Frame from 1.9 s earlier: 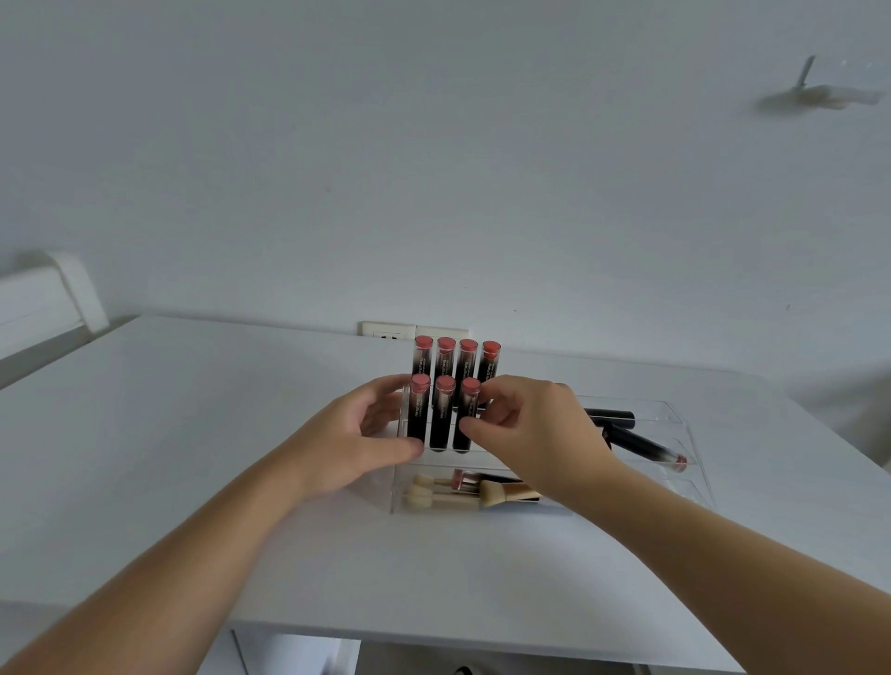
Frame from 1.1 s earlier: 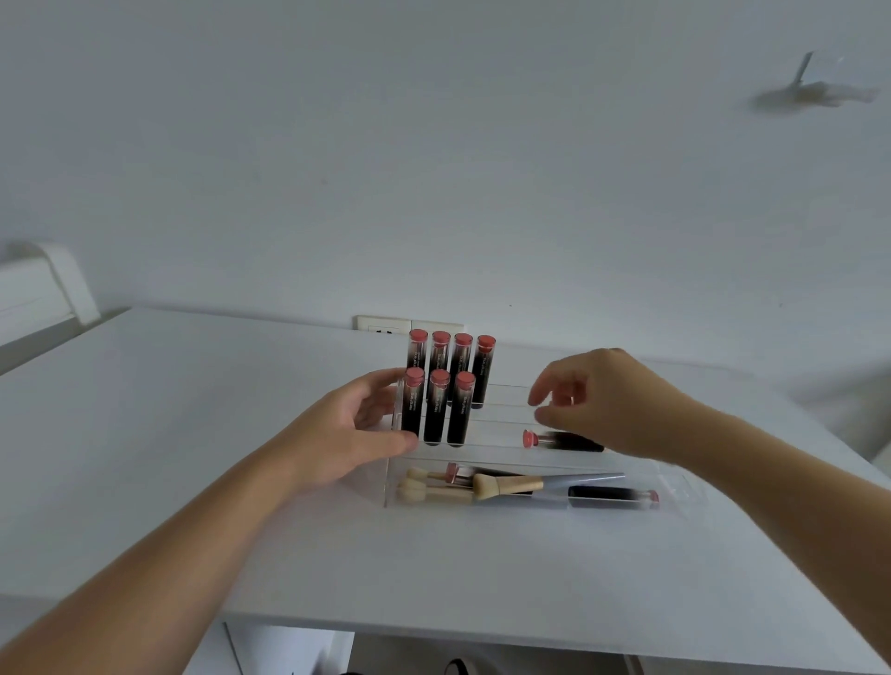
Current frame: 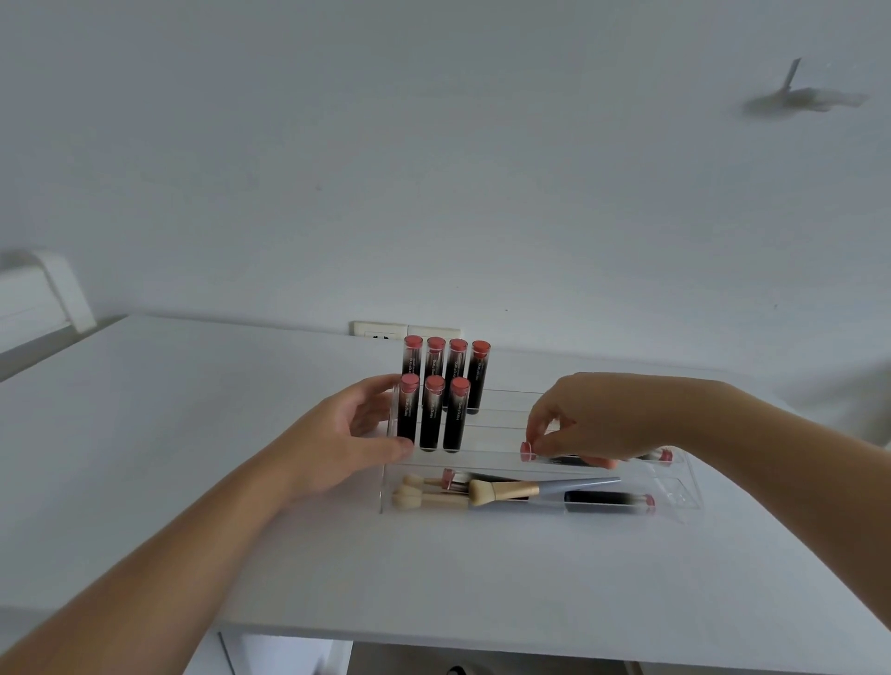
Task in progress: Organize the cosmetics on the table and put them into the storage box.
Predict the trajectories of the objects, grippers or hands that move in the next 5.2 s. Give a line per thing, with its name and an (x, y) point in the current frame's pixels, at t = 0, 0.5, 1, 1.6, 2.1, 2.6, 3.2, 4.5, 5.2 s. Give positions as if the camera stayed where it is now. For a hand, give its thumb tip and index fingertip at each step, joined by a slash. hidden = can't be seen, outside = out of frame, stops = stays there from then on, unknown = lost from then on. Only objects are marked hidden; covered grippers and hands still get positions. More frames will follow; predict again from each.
black lipstick with pink cap: (562, 457) (557, 450) (540, 396) (531, 402) (543, 406) (508, 418) (489, 421) (480, 418) (480, 417)
right hand: (524, 443)/(536, 453) (523, 435)/(532, 441) (540, 367)/(528, 371) (543, 367)/(517, 356) (530, 387)/(521, 357) (501, 413)/(500, 383) (484, 417)/(476, 382) (478, 425)/(472, 368) (479, 428)/(473, 370)

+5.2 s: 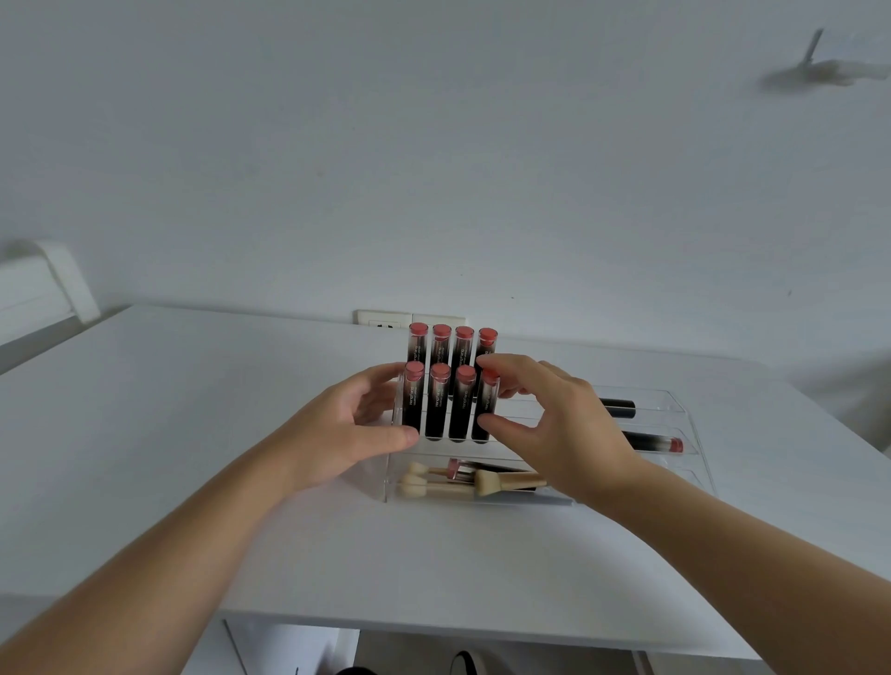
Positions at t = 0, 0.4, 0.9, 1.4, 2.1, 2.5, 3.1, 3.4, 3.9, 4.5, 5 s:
black lipstick with mauve cap: (484, 469) (484, 469) (484, 469) (484, 469) (484, 469) (452, 474) hidden hidden hidden hidden hidden
left hand: (413, 441)/(417, 371) (412, 442)/(415, 370) (414, 442)/(418, 370) (412, 444)/(419, 372) (415, 439)/(418, 369) (410, 438)/(413, 373) (414, 434)/(416, 369) (411, 435)/(414, 371) (411, 436)/(413, 370) (421, 439)/(411, 366) (425, 504)/(422, 469)
right hand: (485, 416)/(478, 358) (482, 419)/(479, 356) (516, 411)/(515, 352) (538, 433)/(533, 407) (443, 483)/(442, 453) (423, 485)/(450, 482) (442, 491)/(466, 476) (441, 494)/(463, 473) (438, 494)/(452, 474) (442, 494)/(455, 477) (445, 491)/(450, 478)

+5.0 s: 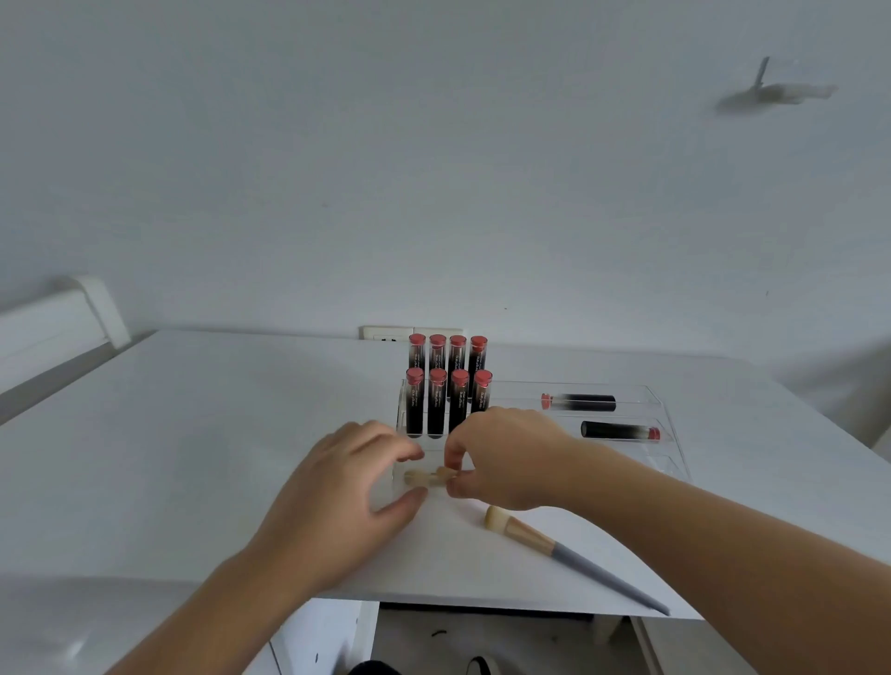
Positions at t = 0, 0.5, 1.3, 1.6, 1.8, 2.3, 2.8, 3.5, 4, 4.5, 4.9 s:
black lipstick with coral cap: (578, 402) (578, 402) (578, 402) (578, 402) (578, 402) (578, 402) (578, 402) (578, 402) (578, 402) (597, 400) (589, 397)
black lipstick with mauve cap: hidden hidden (518, 460) (559, 464) (568, 467) hidden hidden (620, 462) stops
thin makeup brush with gray handle: (444, 473) (443, 473) (491, 474) (500, 471) (504, 472) (501, 466) (529, 412) (669, 369) (667, 393) (656, 394) (657, 395)
left hand: (424, 492)/(421, 463) (427, 466)/(439, 457) (429, 460)/(441, 462) (424, 457)/(437, 457) (452, 457)/(440, 475) (432, 440)/(420, 468) (473, 391)/(473, 407) (567, 388)/(582, 392) (557, 371)/(622, 387) (550, 386)/(636, 384) (545, 396)/(615, 384)
right hand: (443, 483)/(448, 472) (444, 482)/(453, 467) (487, 478)/(493, 469) (536, 479)/(530, 460) (553, 481)/(542, 463) (572, 458)/(563, 468) (526, 422)/(518, 400) (672, 359)/(673, 369) (672, 385)/(667, 392) (663, 383)/(657, 394) (664, 386)/(660, 393)

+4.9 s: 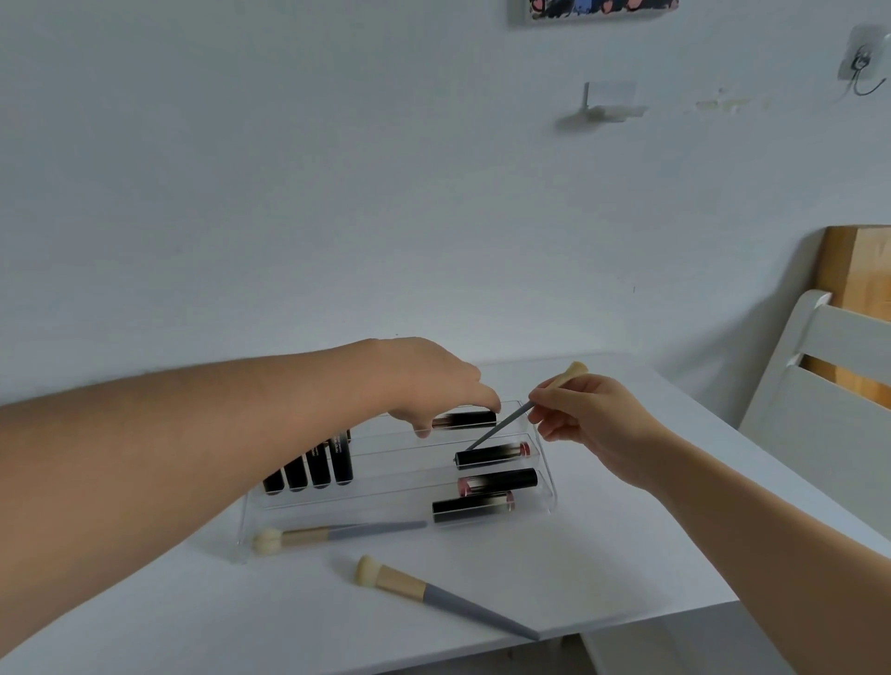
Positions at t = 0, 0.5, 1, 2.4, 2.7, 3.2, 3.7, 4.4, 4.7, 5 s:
black lipstick with coral cap: (462, 420) (453, 414) (418, 360) (291, 518) (293, 516) (298, 518) (297, 519) (306, 509) (305, 508) (304, 523)
black lipstick with pink cap: (491, 455) (491, 455) (491, 455) (484, 455) (479, 455) (478, 457) (483, 433) (423, 457) (409, 495) (404, 504)
thin makeup brush with gray handle: (525, 408) (543, 387) (473, 393) (400, 445) stops
left hand: (426, 424)/(494, 400) (419, 410)/(486, 395) (395, 385)/(459, 320) (306, 553)/(320, 459) (309, 552)/(322, 461) (308, 553)/(323, 460) (309, 554)/(322, 463) (310, 550)/(312, 510) (296, 516)/(312, 487) (294, 516)/(308, 497)
right hand: (534, 397)/(532, 404) (560, 381)/(562, 381) (494, 397)/(497, 385) (469, 451)/(465, 447) (471, 444)/(469, 451) (455, 451)/(440, 462) (470, 427)/(469, 427) (441, 442)/(445, 430) (429, 490)/(427, 475) (430, 507)/(426, 503)

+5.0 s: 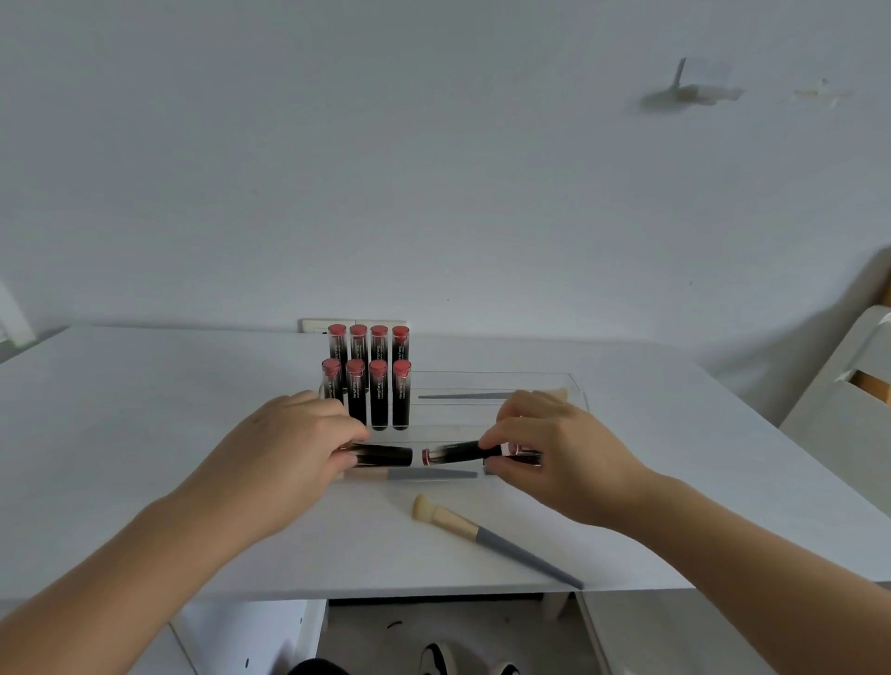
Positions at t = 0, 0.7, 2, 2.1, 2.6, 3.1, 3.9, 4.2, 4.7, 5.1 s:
black lipstick with coral cap: (374, 455) (381, 457) (378, 456) (378, 455) (372, 457) (376, 455) (382, 453) (384, 454) (386, 452) (390, 439)
thick angled makeup brush with gray handle: (490, 540) (488, 441) (506, 419) (541, 418) stops
left hand: (357, 450)/(370, 436) (356, 462)/(358, 463) (354, 461)/(343, 467) (354, 461)/(344, 465) (354, 471)/(330, 473) (355, 470)/(336, 472) (354, 487)/(353, 477) (341, 452)/(341, 462) (348, 453)/(358, 449) (348, 452)/(356, 427)
right hand: (487, 459)/(482, 455) (477, 447)/(483, 440) (516, 418)/(505, 407) (495, 433)/(492, 438) (410, 461)/(414, 464) (468, 478)/(488, 471) (459, 438)/(464, 445) (410, 431)/(413, 440) (427, 434)/(428, 449) (407, 433)/(410, 435)

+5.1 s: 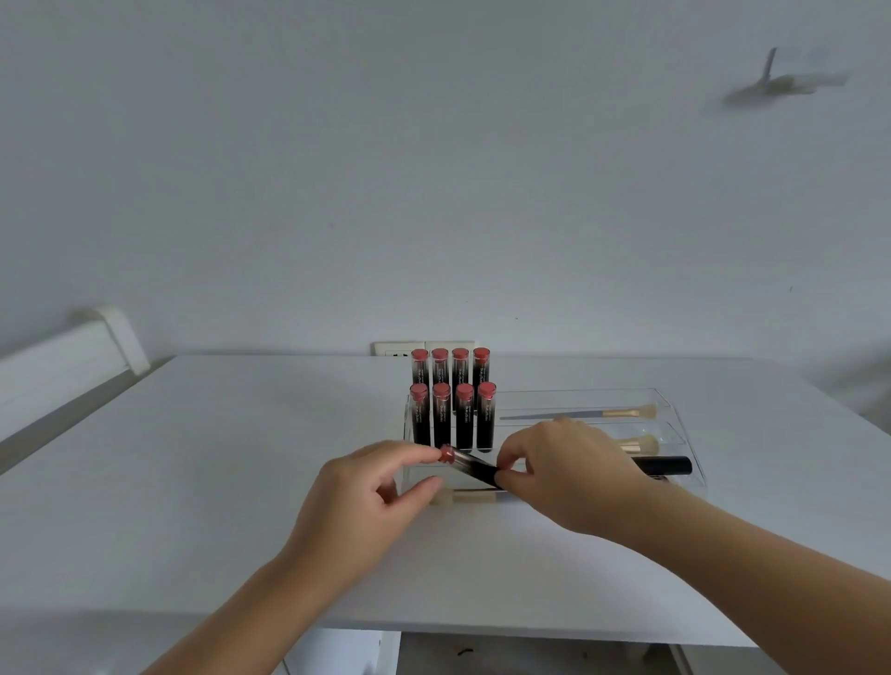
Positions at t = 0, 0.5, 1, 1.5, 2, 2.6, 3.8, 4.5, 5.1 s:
black lipstick with coral cap: (475, 466) (458, 464) (424, 460) stops
black lipstick with pink cap: hidden hidden (536, 479) (545, 470) (477, 456) (455, 459) (444, 455) stops
left hand: (436, 479)/(444, 454) (446, 459)/(451, 432) (422, 457)/(434, 424) (422, 467)/(426, 416) (424, 467)/(415, 419) (429, 475)/(417, 422) stops
right hand: (491, 460)/(492, 460) (488, 463)/(471, 448) (517, 473)/(486, 472) (532, 465)/(515, 468) (482, 440)/(469, 422) (449, 444)/(448, 427) (457, 457)/(440, 412) (489, 482)/(467, 460) (485, 481)/(481, 480)

